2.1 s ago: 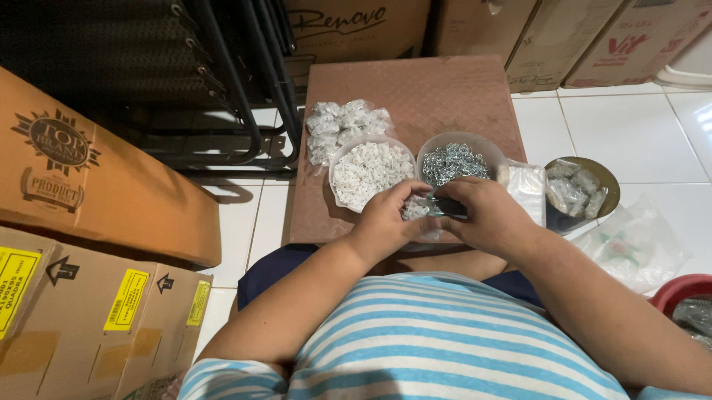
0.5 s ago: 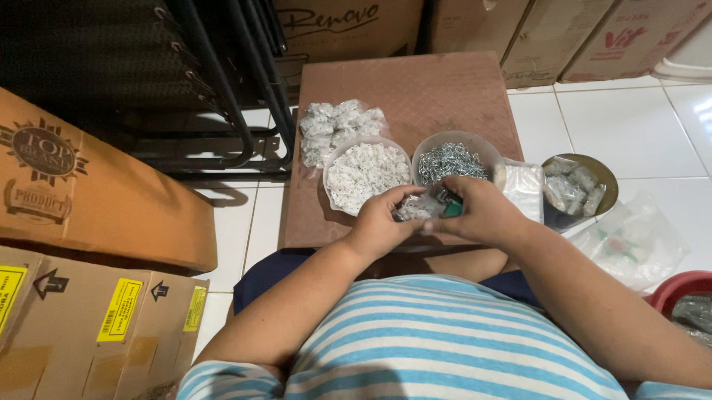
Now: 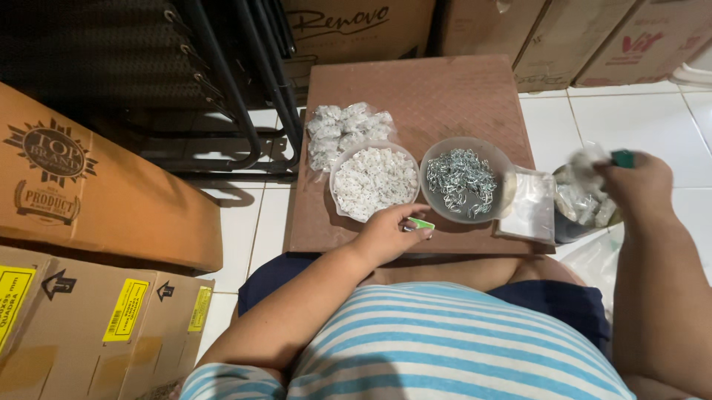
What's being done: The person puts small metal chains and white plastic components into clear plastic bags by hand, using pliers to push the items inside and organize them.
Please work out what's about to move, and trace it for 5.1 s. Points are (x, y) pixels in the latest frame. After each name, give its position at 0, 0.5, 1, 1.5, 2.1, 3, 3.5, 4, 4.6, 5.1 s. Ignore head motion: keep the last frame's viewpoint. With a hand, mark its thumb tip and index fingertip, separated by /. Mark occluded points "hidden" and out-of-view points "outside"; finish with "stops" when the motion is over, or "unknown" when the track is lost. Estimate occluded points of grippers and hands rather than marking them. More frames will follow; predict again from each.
green and metal stapler: (621, 160) (629, 194) (623, 176) (611, 160) (484, 218) (489, 211) (489, 213) (520, 181) (510, 185) (485, 210)
small clear bag of parts: (586, 167) (592, 195) stops
small clear bag of parts: (326, 120) (326, 120) (326, 116) (331, 110) (440, 192) (449, 223) (450, 226) (457, 223) (453, 222) (445, 224)
left hand: (430, 233)/(430, 209) (397, 195)/(396, 181) (345, 130)/(327, 122) (324, 115)/(336, 105) (414, 181)/(419, 190) (465, 248)/(470, 221) (465, 240)/(467, 225) (444, 190)/(467, 192) (446, 196)/(457, 190) (440, 194)/(448, 192)
right hand: (594, 165)/(605, 165) (606, 193)/(614, 199) (600, 173)/(609, 174) (588, 159)/(595, 157) (461, 218)/(452, 180) (467, 218)/(468, 205) (466, 220)/(465, 208) (475, 199)/(486, 168) (470, 197)/(475, 183) (461, 209)/(458, 200)

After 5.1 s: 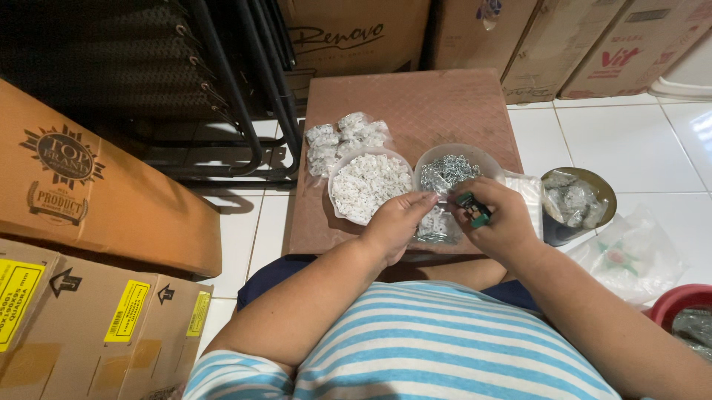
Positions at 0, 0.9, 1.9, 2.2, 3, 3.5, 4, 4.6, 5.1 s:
green and metal stapler: (473, 209) (486, 200) (488, 193) (479, 198) (480, 200) (481, 206) (474, 210) stops
small clear bag of parts: (436, 223) (437, 231) (443, 233) (444, 233) (449, 233) (439, 246) (433, 247) (437, 241) (433, 239)
left hand: (431, 197)/(439, 195) (444, 202)/(450, 201) (441, 209)/(451, 203) (451, 216)/(443, 201) (450, 215)/(453, 208) (435, 220)/(441, 209) (434, 218)/(446, 215) (440, 215)/(442, 205) (436, 216)/(438, 207)
right hand: (451, 208)/(448, 200) (454, 204)/(458, 193) (455, 196)/(461, 195) (450, 206)/(455, 198) (456, 205)/(453, 189) (453, 219)/(451, 208) (441, 223)/(443, 209) stops

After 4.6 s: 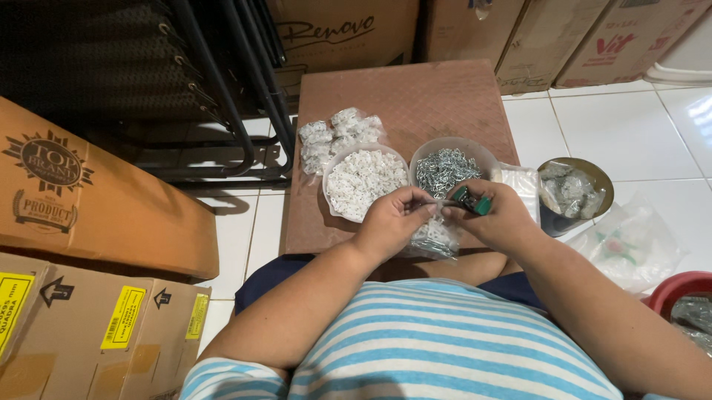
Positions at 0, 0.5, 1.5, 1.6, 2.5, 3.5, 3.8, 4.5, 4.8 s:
green and metal stapler: (471, 201) (472, 205) (473, 206) (476, 202) (452, 214) (452, 213) (451, 211) (470, 203) (569, 161)
small clear bag of parts: (433, 236) (428, 235) (429, 220) (427, 216) (427, 227) (426, 216) (425, 215) (433, 220) (541, 168)
left hand: (435, 210)/(436, 200) (430, 210)/(432, 202) (420, 198)/(425, 197) (416, 196)/(420, 194) (433, 209)/(433, 200) (448, 232)/(435, 207) (449, 228)/(438, 206) (451, 231)/(445, 205) (433, 228)/(433, 209)
right hand: (440, 214)/(443, 199) (441, 216)/(439, 205) (453, 222)/(455, 210) (461, 217)/(458, 197) (433, 233)/(441, 204) (437, 222)/(438, 202) (439, 221)/(439, 203) (447, 221)/(444, 202) (548, 169)/(554, 166)

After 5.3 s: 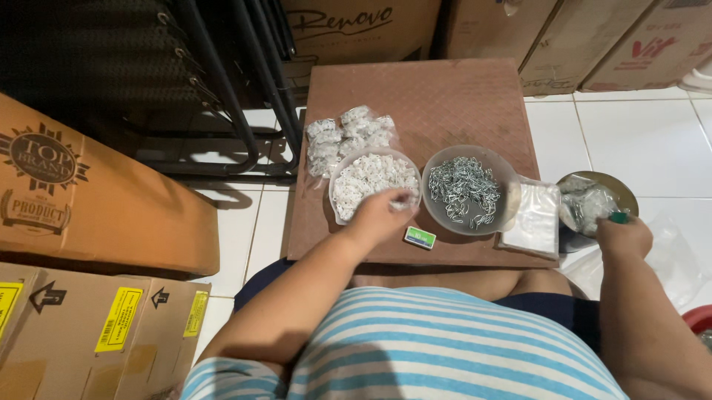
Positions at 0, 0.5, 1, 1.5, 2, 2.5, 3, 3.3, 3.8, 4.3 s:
green and metal stapler: (617, 219) (621, 212) (620, 211) (614, 161) (520, 204) (541, 213) (547, 210) (552, 210) (537, 207) (536, 212)
small clear bag of parts: (356, 119) (356, 119) (358, 116) (392, 102) (466, 219) (476, 234) (487, 247) (495, 254) (478, 251) (475, 251)
left hand: (417, 208)/(414, 193) (345, 134)/(351, 124) (336, 133)/(345, 124) (374, 94)/(383, 98) (441, 191)/(455, 186) (447, 199)/(462, 193) (472, 225)/(482, 216) (480, 208)/(495, 210) (451, 201)/(479, 200) (450, 201)/(474, 199)
right hand: (598, 219)/(610, 219) (602, 211)/(612, 209) (603, 208)/(609, 208) (584, 156)/(590, 157) (479, 210)/(480, 194) (495, 215)/(501, 189) (501, 211)/(516, 189) (492, 212)/(515, 185) (489, 210)/(500, 199) (493, 209)/(507, 198)

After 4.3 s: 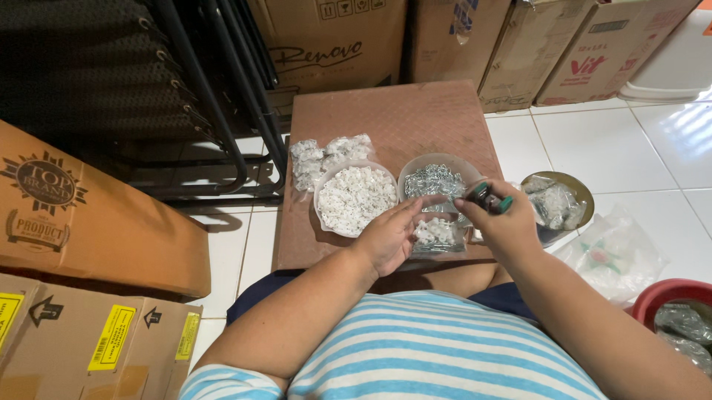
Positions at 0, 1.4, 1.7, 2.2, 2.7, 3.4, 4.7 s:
green and metal stapler: (489, 200) (472, 218) (476, 211) (483, 205) (474, 208) (474, 219) (468, 223)
small clear bag of parts: (437, 231) (429, 245) (433, 251) (440, 238) (437, 244) (432, 257) (425, 247)
left hand: (418, 199)/(440, 196) (439, 213)/(445, 214) (451, 224)/(457, 226) (434, 220)/(442, 203) (445, 226)/(442, 213) (427, 226)/(433, 219) (418, 219)/(423, 221)
right hand: (455, 201)/(465, 191) (448, 224)/(446, 217) (449, 213)/(450, 206) (451, 202)/(456, 203) (446, 209)/(451, 206) (448, 232)/(445, 227) (439, 238)/(435, 230)

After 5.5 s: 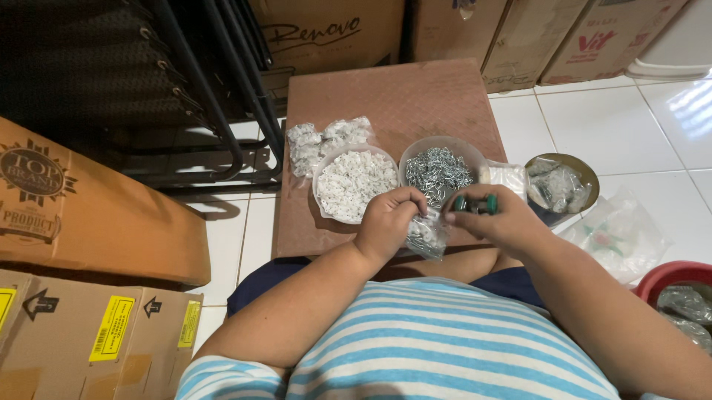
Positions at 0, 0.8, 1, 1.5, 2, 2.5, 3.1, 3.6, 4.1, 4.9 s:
green and metal stapler: (475, 206) (474, 199) (475, 194) (453, 213) (457, 210) (453, 211) (474, 193) (460, 199) (447, 191) (450, 194)
small clear bag of parts: (426, 232) (432, 216) (429, 208) (430, 216) (426, 214) (428, 219) (430, 231) (438, 234) (442, 229) (444, 226)
left hand: (414, 207)/(428, 213) (426, 196)/(428, 196) (421, 189)/(421, 188) (436, 202)/(432, 197) (458, 236)/(444, 191) (442, 216)/(439, 199) (430, 214)/(431, 210) (438, 217)/(437, 212) (450, 217)/(448, 210) (444, 210)/(443, 206)
right hand: (446, 223)/(446, 213) (453, 209)/(456, 201) (458, 214)/(464, 182) (437, 231)/(443, 195) (439, 227)/(445, 200) (439, 224)/(442, 200) (458, 189)/(453, 184) (449, 220)/(452, 175) (440, 204)/(439, 181) (447, 201)/(448, 194)

